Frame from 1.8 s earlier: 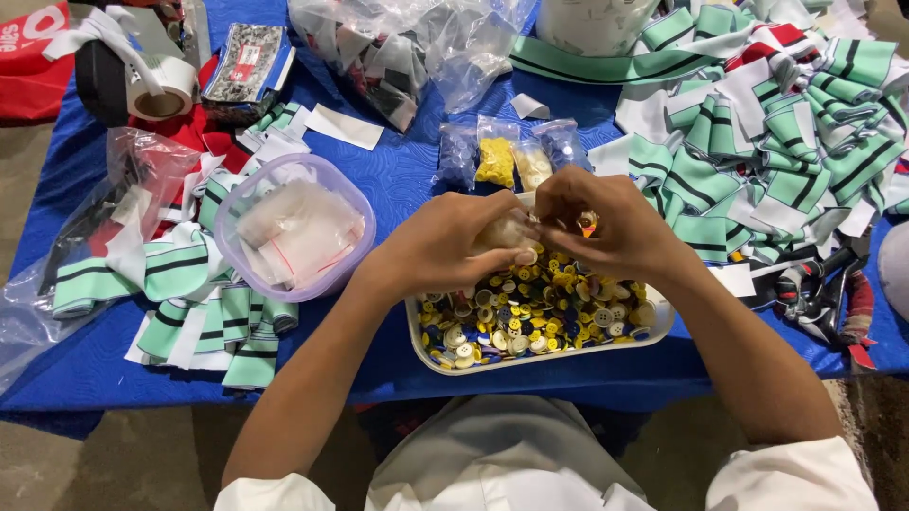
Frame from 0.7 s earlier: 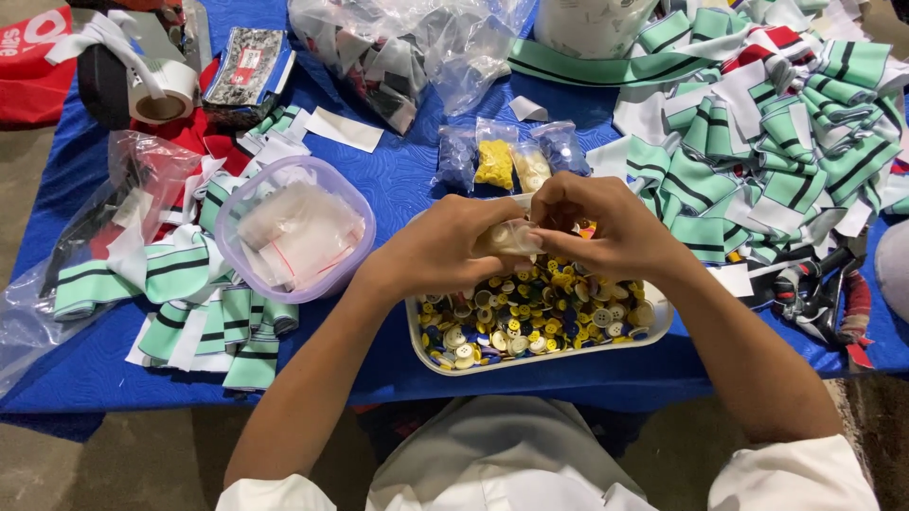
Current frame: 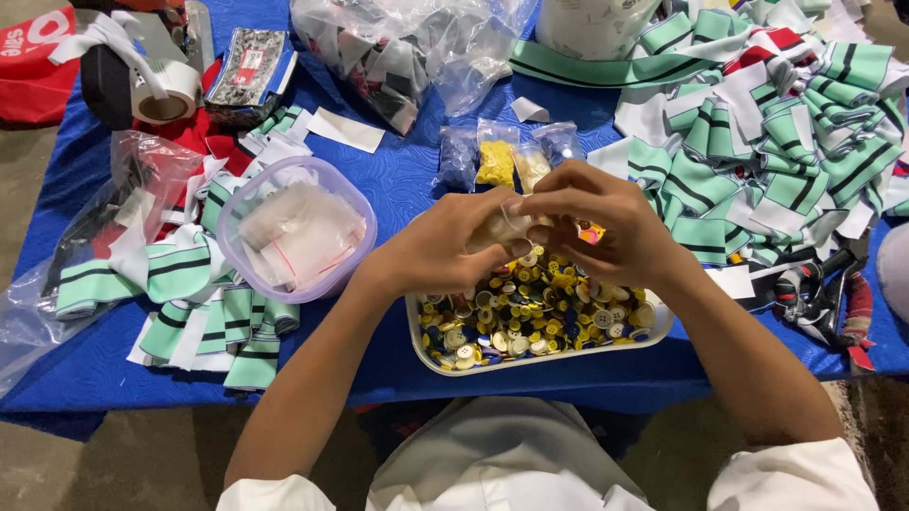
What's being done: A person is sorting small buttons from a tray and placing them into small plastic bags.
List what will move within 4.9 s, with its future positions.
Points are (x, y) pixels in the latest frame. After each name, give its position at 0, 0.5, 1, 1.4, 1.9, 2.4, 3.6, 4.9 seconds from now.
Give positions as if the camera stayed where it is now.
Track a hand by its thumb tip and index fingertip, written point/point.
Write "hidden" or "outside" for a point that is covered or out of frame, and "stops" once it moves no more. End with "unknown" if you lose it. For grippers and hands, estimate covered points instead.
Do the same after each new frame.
small zip bag of cream buttons: (504, 227) (501, 227) (503, 224) (504, 222) (506, 222) (506, 222) (507, 218) (494, 211)
left hand: (528, 246)/(540, 219) (530, 254)/(543, 214) (526, 252)/(538, 209) (524, 249)/(537, 207) (527, 257)/(538, 202) (534, 252)/(532, 217) (523, 240)/(530, 211) (523, 223)/(531, 209)
right hand: (533, 229)/(514, 208) (535, 226)/(517, 213) (535, 227)/(521, 218) (540, 216)/(525, 206) (536, 219)/(522, 208) (540, 214)/(521, 204) (537, 220)/(524, 203) (554, 217)/(539, 203)

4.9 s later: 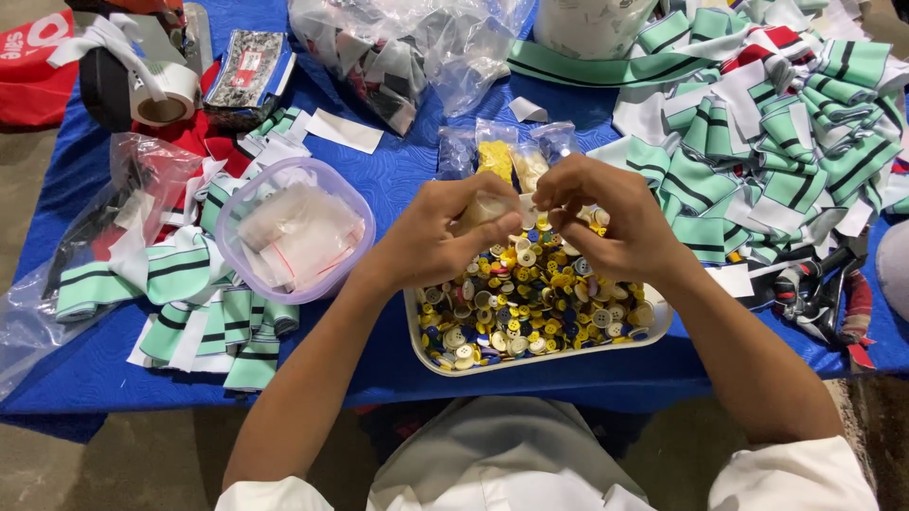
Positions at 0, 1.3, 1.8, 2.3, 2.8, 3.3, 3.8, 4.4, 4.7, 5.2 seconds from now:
small zip bag of cream buttons: (491, 212) (504, 238) (506, 243) (506, 248) (508, 248) stops
right hand: (551, 216)/(537, 203) (535, 213)/(528, 204) (536, 220)/(525, 212) (529, 231)/(526, 223) (529, 234)/(523, 224) (530, 217)/(526, 214) (526, 225)/(528, 219) (528, 229)/(528, 227) (532, 223)/(530, 217) (534, 225)/(532, 223)

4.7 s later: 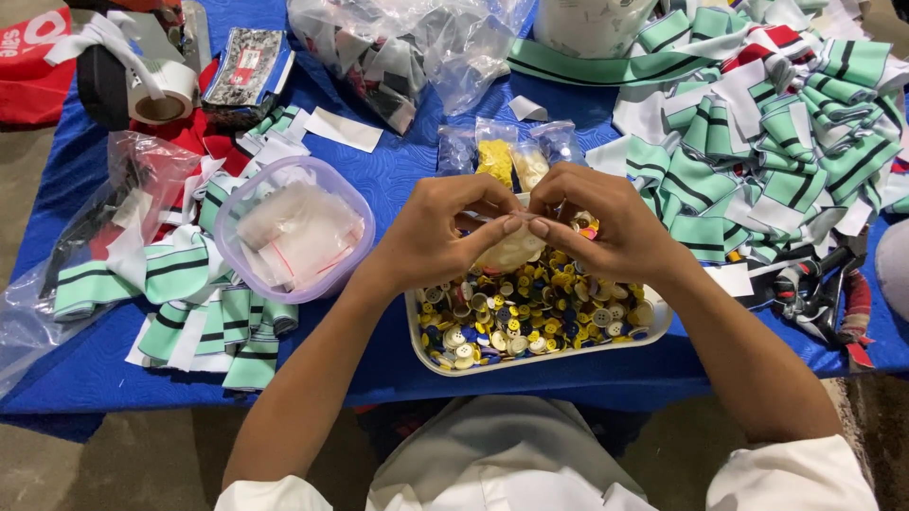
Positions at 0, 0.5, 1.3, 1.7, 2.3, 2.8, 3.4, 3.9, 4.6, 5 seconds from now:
small zip bag of cream buttons: (511, 244) (513, 246) (515, 250) (513, 236) (510, 235) (512, 231) (514, 223) (516, 238) stops
left hand: (516, 221)/(523, 213) (522, 228)/(525, 221) (523, 231)/(530, 218) (516, 219)/(521, 210) (516, 216)/(524, 208) (513, 210)/(519, 205) (509, 203)/(508, 203) (519, 222)/(523, 211) stops
right hand: (532, 224)/(530, 217) (535, 225)/(532, 224) (538, 230)/(536, 228) (539, 226)/(535, 219) (539, 225)/(538, 221) (541, 223)/(539, 214) (549, 210)/(547, 207) (541, 222)/(537, 215) (544, 227)/(536, 219) (544, 234)/(533, 220)

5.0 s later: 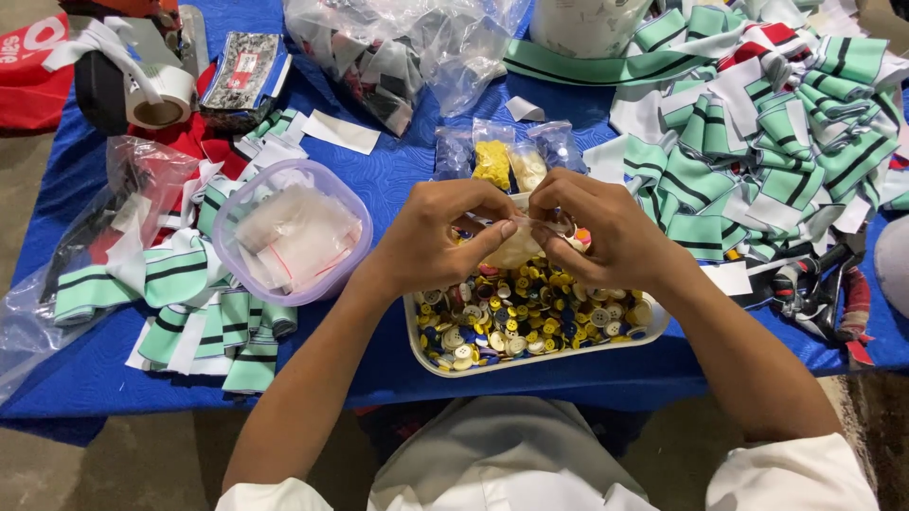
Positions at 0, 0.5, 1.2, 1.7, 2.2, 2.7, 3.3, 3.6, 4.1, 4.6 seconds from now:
small zip bag of cream buttons: (516, 244) (515, 245) (514, 248) (516, 246) (515, 245) (507, 224) (512, 228) (515, 211) (516, 206) (522, 207)
left hand: (511, 226)/(519, 218) (512, 229)/(519, 220) (516, 233)/(527, 224) (514, 230)/(524, 223) (512, 229)/(521, 219) (507, 205)/(506, 199) (522, 221)/(512, 179) (511, 227)/(518, 194) (513, 242)/(515, 202) (516, 244)/(522, 198)
right hand: (541, 234)/(530, 220) (540, 232)/(531, 224) (532, 232)/(524, 222) (539, 231)/(531, 218) (537, 234)/(529, 220) (539, 210)/(533, 204) (540, 201)/(540, 200) (542, 198)/(536, 192) (537, 210)/(532, 181) (544, 212)/(540, 177)

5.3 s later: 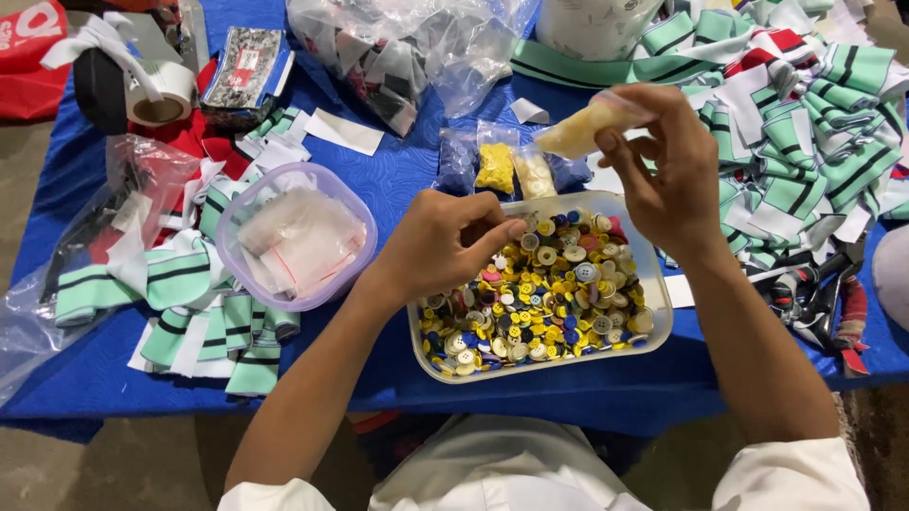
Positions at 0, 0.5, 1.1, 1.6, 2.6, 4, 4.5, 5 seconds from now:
small zip bag of cream buttons: (585, 129) (564, 166) (581, 172) stops
small empty clear zip bag: hidden hidden hidden hidden hidden (273, 221) (246, 220) (468, 251)
left hand: (522, 231)/(499, 241) (502, 200)/(492, 211) (513, 215)/(511, 210) (403, 237)/(443, 205) (283, 234)/(309, 213) (303, 227)/(285, 190) (288, 198)/(279, 193) (504, 258)/(507, 229)
right hand: (603, 134)/(618, 98) (572, 164)/(568, 134) (596, 154)/(596, 121) (533, 255)/(527, 240) (535, 263)/(524, 244) (535, 264)/(524, 240) (533, 264)/(523, 241) (533, 289)/(520, 236)

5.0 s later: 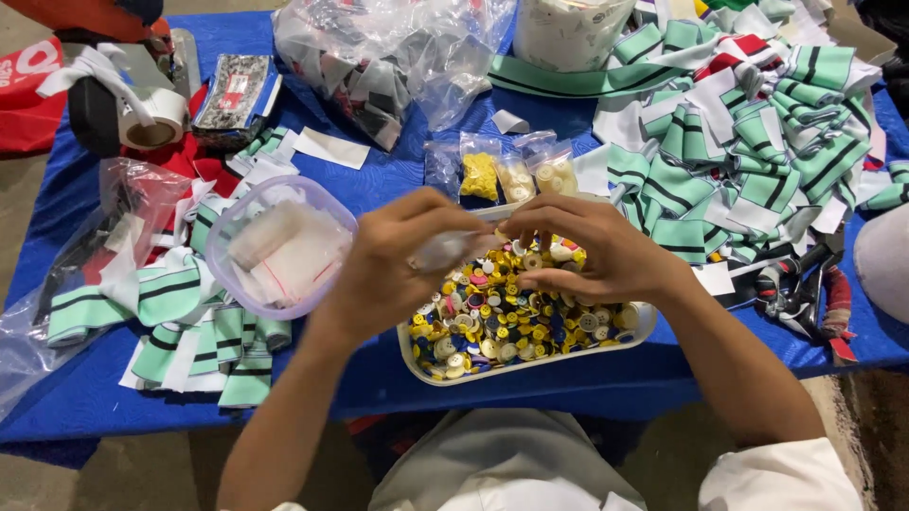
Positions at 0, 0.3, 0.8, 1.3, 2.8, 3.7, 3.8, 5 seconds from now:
small empty clear zip bag: (452, 250) (497, 233) (523, 211) (525, 213) (517, 218) (508, 205) (507, 205) (527, 202)
left hand: (487, 256)/(489, 227) (510, 239)/(525, 210) (509, 209)/(505, 198) (495, 214)/(505, 193) (481, 228)/(478, 212) (471, 210)/(476, 182) (473, 210)/(475, 179) (487, 214)/(485, 194)
right hand: (518, 287)/(503, 236) (536, 242)/(528, 238) (548, 215)/(540, 204) (555, 216)/(546, 201) (557, 210)/(541, 198) (556, 205)/(537, 194) (560, 201)/(537, 193) (561, 203)/(557, 211)

